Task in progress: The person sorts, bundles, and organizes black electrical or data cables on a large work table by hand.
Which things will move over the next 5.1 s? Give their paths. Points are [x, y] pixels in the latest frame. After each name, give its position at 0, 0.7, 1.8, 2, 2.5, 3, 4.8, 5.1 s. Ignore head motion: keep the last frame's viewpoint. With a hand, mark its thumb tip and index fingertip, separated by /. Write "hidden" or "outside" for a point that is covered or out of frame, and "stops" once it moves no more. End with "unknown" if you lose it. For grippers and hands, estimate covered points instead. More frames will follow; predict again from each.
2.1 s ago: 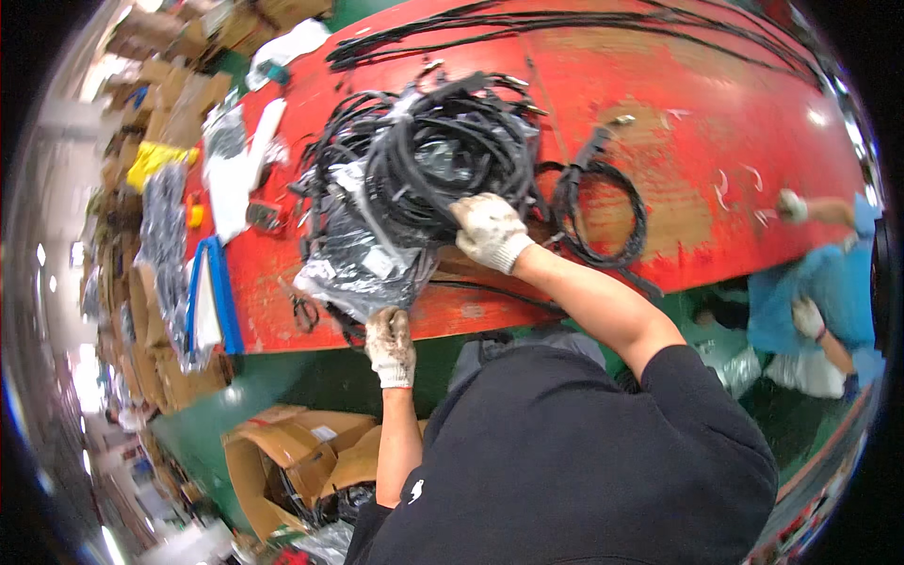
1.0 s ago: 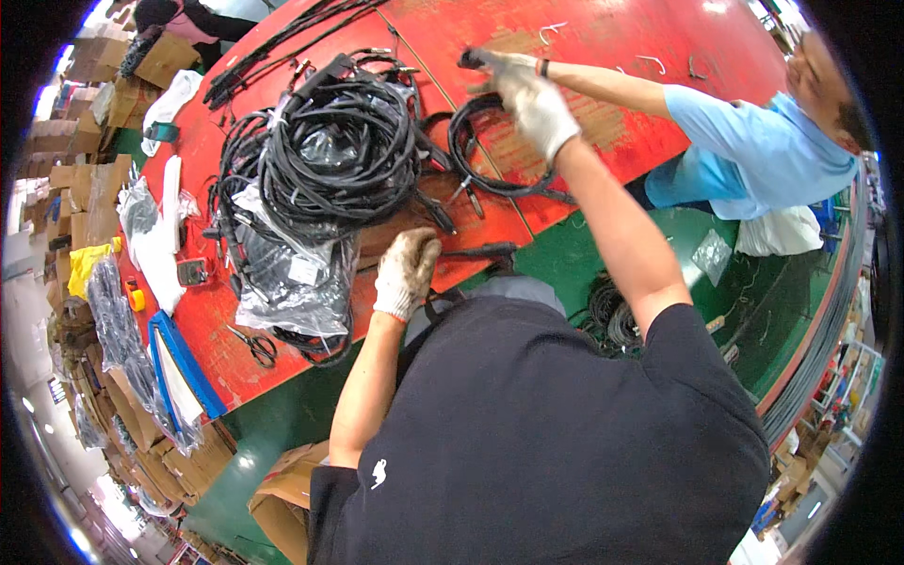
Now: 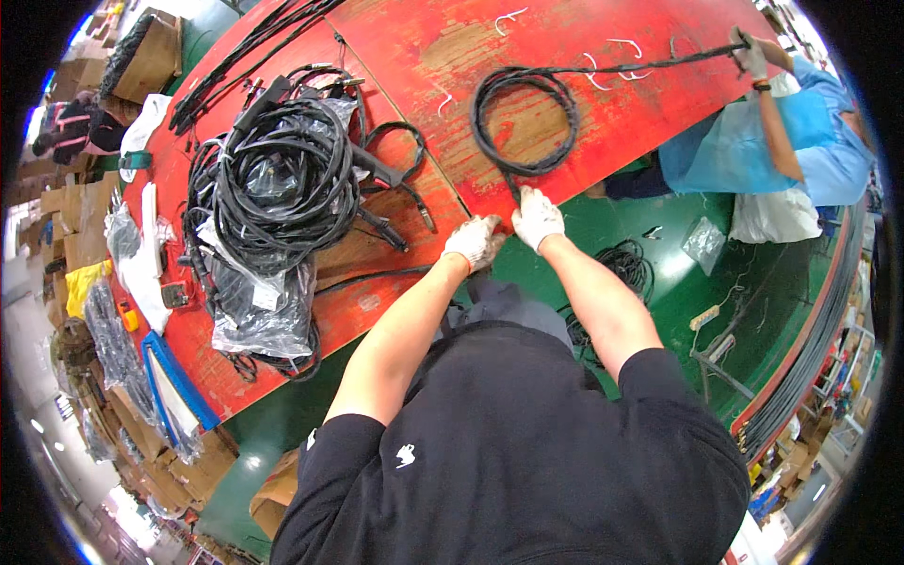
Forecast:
black cable with connectors: [525, 121] [616, 178] outside [294, 17] outside outside hidden hidden
left hand: [504, 238]/[500, 223] [413, 174]/[437, 178] unknown
right hand: [519, 212]/[528, 190] [472, 233]/[466, 208] [445, 130]/[444, 118] [391, 135]/[390, 118] [294, 203]/[300, 163] [296, 213]/[301, 171] [304, 205]/[303, 162] [333, 275]/[324, 262]

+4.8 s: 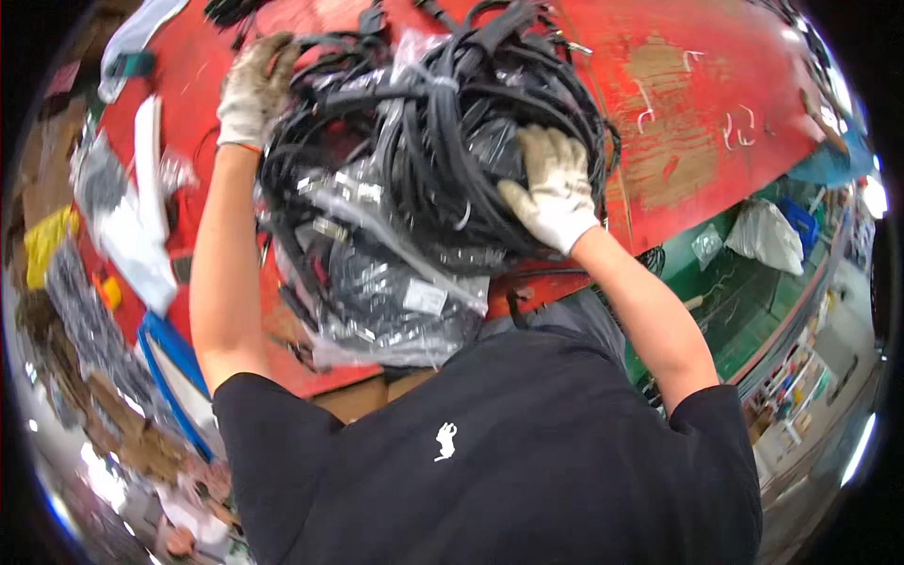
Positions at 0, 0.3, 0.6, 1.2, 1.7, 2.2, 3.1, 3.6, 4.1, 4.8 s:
black scissors: [294, 349] [294, 349] [294, 349] [294, 349] [297, 351] [322, 359] [647, 283] [680, 319] [676, 303] [635, 315]
black cable with connectors: hidden hidden hidden hidden hidden [503, 174] [540, 192] [631, 185] [801, 224] [801, 224]
black cable with connectors: hidden hidden hidden hidden hidden hidden hidden hidden [717, 311] [719, 379]
left hand: [280, 58]/[275, 45] [293, 313]/[280, 299] [365, 370]/[354, 356] [405, 368]/[389, 366] [326, 341]/[317, 349] [322, 347]/[327, 346] [458, 145]/[403, 126] [600, 155]/[558, 135] [567, 207]/[543, 194] [551, 166]/[546, 170]
right hand: [506, 189]/[520, 133] [545, 284]/[539, 270] [582, 251]/[585, 231] [591, 214]/[586, 194] [618, 252]/[616, 237] [528, 314]/[519, 304] [597, 281]/[597, 233] [628, 308]/[635, 272] [634, 296]/[647, 260] [606, 311]/[592, 276]

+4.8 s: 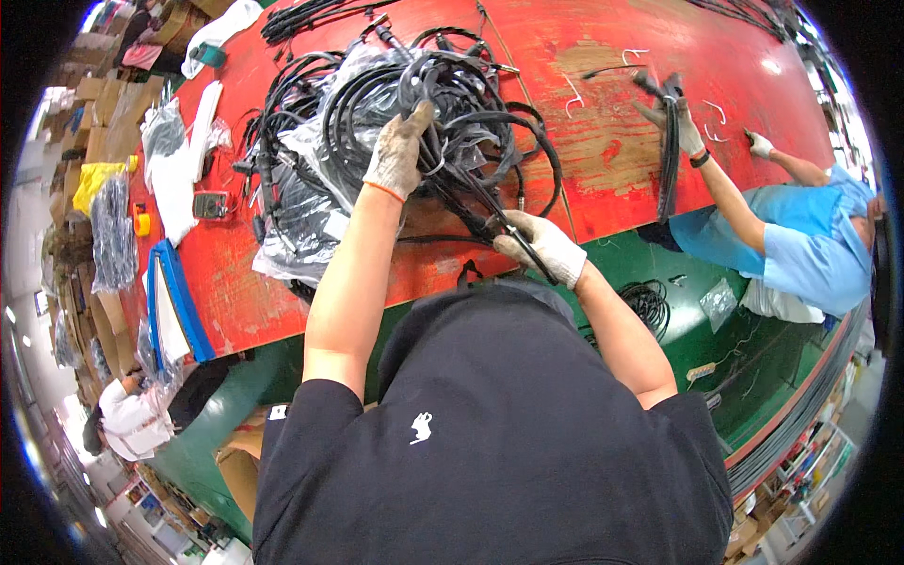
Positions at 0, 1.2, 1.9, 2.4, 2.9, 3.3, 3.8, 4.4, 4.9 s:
black scissors: [506, 226] [502, 221] [671, 242] [631, 246] [557, 184] [504, 158] [484, 159] [485, 177] [472, 181]
black cable with connectors: [473, 148] [484, 145] [626, 110] [582, 129] [550, 110] stops
coiled black cable with connectors: [370, 130] [370, 130] [370, 130] [370, 130] [378, 119] [405, 127] [401, 142] [400, 156] [396, 164]
left hand: [431, 105]/[439, 116] [465, 107]/[467, 98] [625, 66]/[629, 78] [564, 83]/[565, 92] [456, 81]/[439, 75] [414, 87]/[406, 73] [381, 132]/[380, 101] [385, 145]/[381, 118] [392, 150]/[384, 122]
right hand: [496, 245]/[496, 223] [491, 237]/[499, 208] [638, 247]/[633, 223] [603, 257]/[605, 244] [546, 205]/[549, 192] [502, 189]/[511, 170] [488, 191]/[485, 184] [489, 204]/[503, 201] [485, 201]/[490, 181]

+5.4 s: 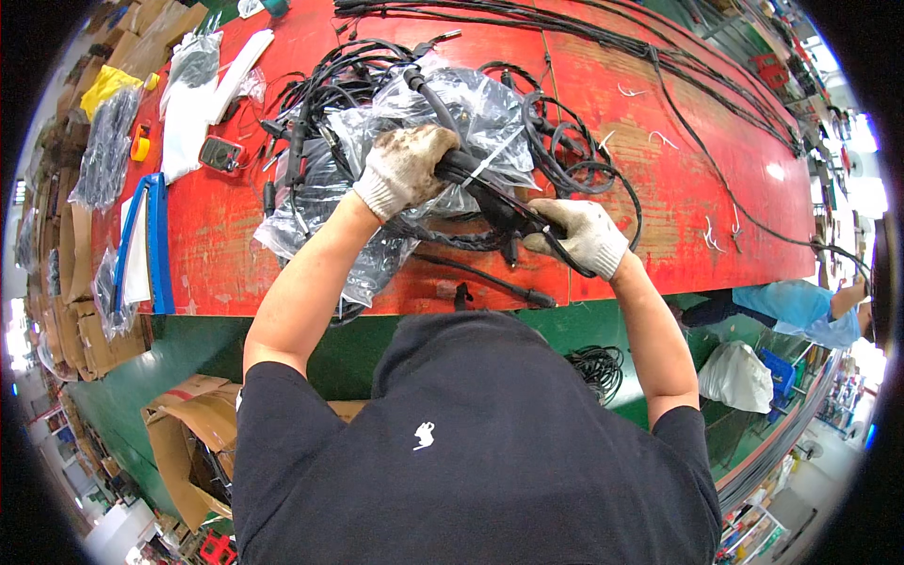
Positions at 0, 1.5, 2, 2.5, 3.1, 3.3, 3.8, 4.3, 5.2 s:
black scissors: [540, 226] [385, 253] [241, 267] [233, 244] hidden hidden hidden hidden [247, 240]
black cable with connectors: [720, 184] [720, 184] [720, 184] [720, 184] [720, 184] [720, 184] [817, 183] [795, 174] [618, 151]
coiled black cable with connectors: [463, 191] [433, 200] stops
left hand: [451, 174]/[454, 144] [357, 259]/[355, 228] [244, 259]/[244, 256] [208, 265]/[214, 268] [207, 310]/[209, 314] [205, 323]/[204, 328] [376, 172]/[323, 134] [640, 154]/[632, 128] outside
right hand: [531, 247]/[533, 212] [404, 288]/[393, 238] [500, 253]/[504, 232] [629, 201]/[636, 193] [703, 172]/[704, 200] [728, 177]/[719, 180] [766, 127]/[757, 116] [815, 204]/[814, 188] [531, 120]/[521, 121]

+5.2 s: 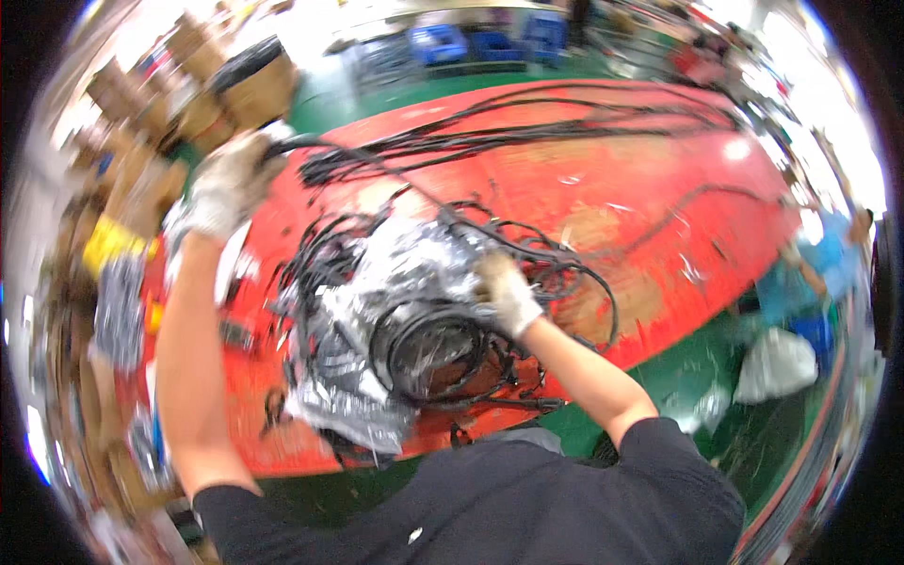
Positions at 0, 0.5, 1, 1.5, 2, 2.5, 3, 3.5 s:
black cable with connectors: [565, 254] [475, 133] [459, 101] [478, 141] [451, 144] hidden hidden hidden
black cable with connectors: [565, 290] [565, 290] [565, 290] [565, 290] [565, 290] [565, 290] [551, 281] [591, 281]
left hand: [279, 159]/[270, 145] [254, 98]/[245, 89] [277, 110]/[266, 108] [301, 166]/[298, 157] [308, 169]/[305, 163] [340, 208]/[334, 196] [273, 378]/[265, 373] [360, 412]/[344, 400]
right hand: [485, 258]/[478, 258] [398, 301]/[406, 268] [400, 302]/[402, 277] [395, 307]/[397, 283] [395, 309]/[397, 281] [392, 297]/[394, 273] [523, 305]/[526, 290] [665, 205]/[661, 210]

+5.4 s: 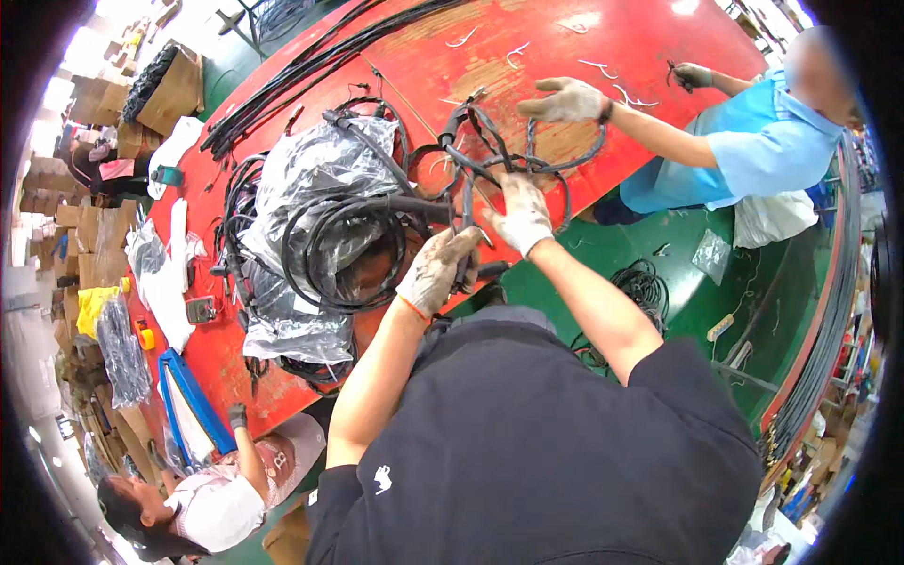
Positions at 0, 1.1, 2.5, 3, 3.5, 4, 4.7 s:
black cable with connectors: [501, 167] [440, 141] [297, 195] [336, 125] [442, 168] [570, 107] [562, 149]
left hand: [475, 232]/[482, 248] [232, 231]/[254, 219] [99, 324]/[109, 302] [133, 320]/[144, 313] [168, 217]/[186, 200] [236, 200]/[253, 204] [256, 129]/[272, 133]
right hand: [495, 197]/[505, 183] [676, 45]/[669, 48] [364, 186]/[363, 176] [610, 51]/[615, 41] [520, 180]/[538, 174] [688, 99]/[678, 90] [622, 189]/[636, 180]

